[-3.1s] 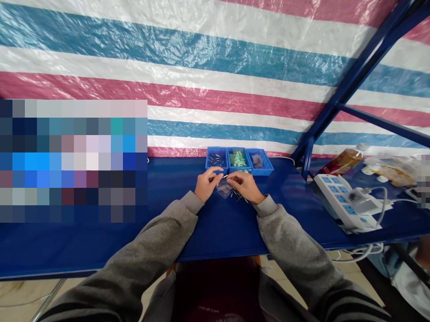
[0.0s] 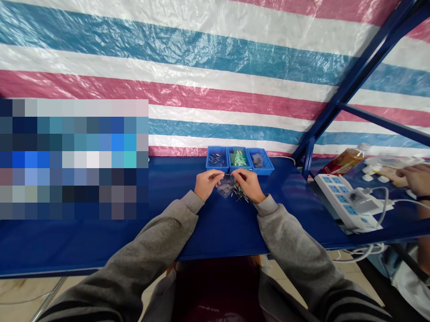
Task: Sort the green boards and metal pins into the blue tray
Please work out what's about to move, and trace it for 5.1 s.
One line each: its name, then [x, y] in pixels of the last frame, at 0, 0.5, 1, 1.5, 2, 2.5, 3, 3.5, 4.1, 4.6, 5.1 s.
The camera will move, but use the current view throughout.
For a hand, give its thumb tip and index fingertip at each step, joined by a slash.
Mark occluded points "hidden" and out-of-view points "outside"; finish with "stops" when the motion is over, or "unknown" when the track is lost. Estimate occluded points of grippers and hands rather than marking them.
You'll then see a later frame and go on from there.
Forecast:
right hand: [233, 173]/[231, 178] [228, 178]/[229, 180] [230, 176]/[230, 179] [233, 172]/[230, 173] [229, 177]/[228, 176] [231, 174]/[231, 178] [233, 173]/[231, 176] [233, 173]/[231, 175] [224, 184]/[226, 188] [233, 173]/[231, 179] [234, 172]/[233, 177]

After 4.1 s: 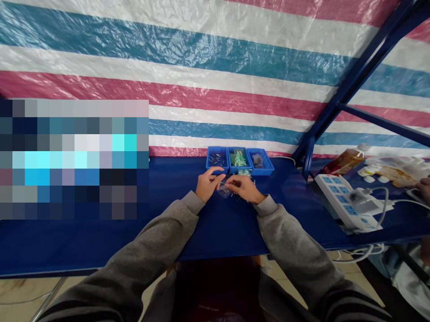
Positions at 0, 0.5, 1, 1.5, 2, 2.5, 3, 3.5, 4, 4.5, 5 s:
small clear plastic bag: [224, 182] [227, 176] [231, 179] [230, 178] [234, 181] [235, 180] [232, 179] stops
left hand: [225, 175]/[225, 172] [223, 169]/[222, 175] [228, 179]/[228, 177] [221, 180]/[224, 179] [228, 193]/[227, 187] [241, 206]/[232, 199] [232, 188]/[229, 190] [226, 175]/[225, 178] [228, 177]/[227, 178] [226, 175]/[226, 181] [226, 175]/[226, 176]
right hand: [224, 185]/[226, 188] [233, 173]/[231, 179] [234, 172]/[233, 178] [234, 174]/[233, 178] [239, 189]/[239, 186] [238, 188]/[238, 187] [235, 176]/[235, 180] [232, 175]/[232, 177] [233, 172]/[235, 182] [232, 174]/[233, 177] [233, 173]/[235, 183]

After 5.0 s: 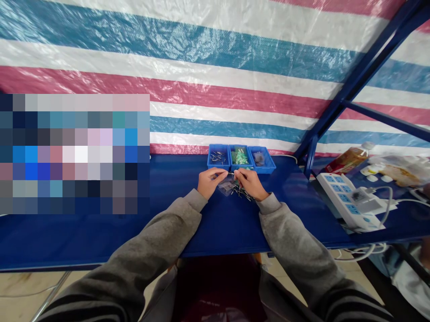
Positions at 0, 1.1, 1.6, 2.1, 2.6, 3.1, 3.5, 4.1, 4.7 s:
left hand: [227, 173]/[227, 173] [227, 172]/[229, 172] [227, 174]/[228, 169] [227, 172]/[224, 182] [228, 174]/[228, 173] [227, 172]/[227, 176] [227, 172]/[227, 173] [225, 172]/[227, 169] [226, 172]/[226, 173]

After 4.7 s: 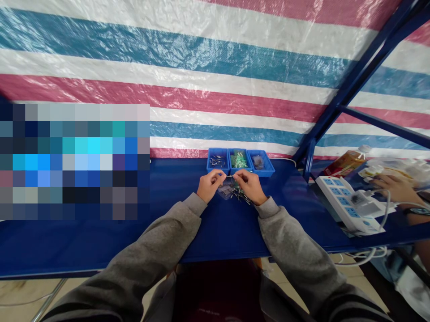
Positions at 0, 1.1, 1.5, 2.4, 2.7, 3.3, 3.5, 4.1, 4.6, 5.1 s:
left hand: [226, 176]/[225, 177] [222, 181]/[224, 180] [225, 181]/[226, 174] [226, 174]/[224, 171] [225, 175]/[226, 174] [226, 176]/[226, 177] [227, 178]/[227, 176] [228, 179]/[225, 178] [226, 175]/[223, 178] [220, 169]/[223, 175]
right hand: [233, 176]/[234, 180] [233, 184]/[231, 180] [233, 177]/[230, 179] [234, 178]/[230, 177] [234, 175]/[234, 178] [234, 175]/[233, 178] [233, 175]/[233, 178] [231, 177]/[231, 180] [232, 179]/[229, 172] [234, 175]/[235, 177]

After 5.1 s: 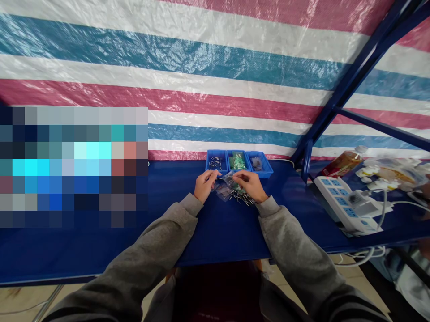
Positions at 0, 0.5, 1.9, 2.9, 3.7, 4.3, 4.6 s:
small clear plastic bag: [226, 178] [240, 175] [231, 182] [230, 181] stops
left hand: [219, 171]/[221, 176] [220, 177]/[221, 179] [232, 197]/[229, 196] [228, 196]/[226, 197] [224, 190]/[224, 190] [226, 181]/[225, 181] [224, 179]/[223, 181]
right hand: [233, 177]/[234, 179] [243, 173]/[244, 174] [234, 180]/[238, 184] [233, 179]/[237, 184] [232, 183]/[232, 185] [232, 179]/[234, 181] [231, 180]/[232, 181]

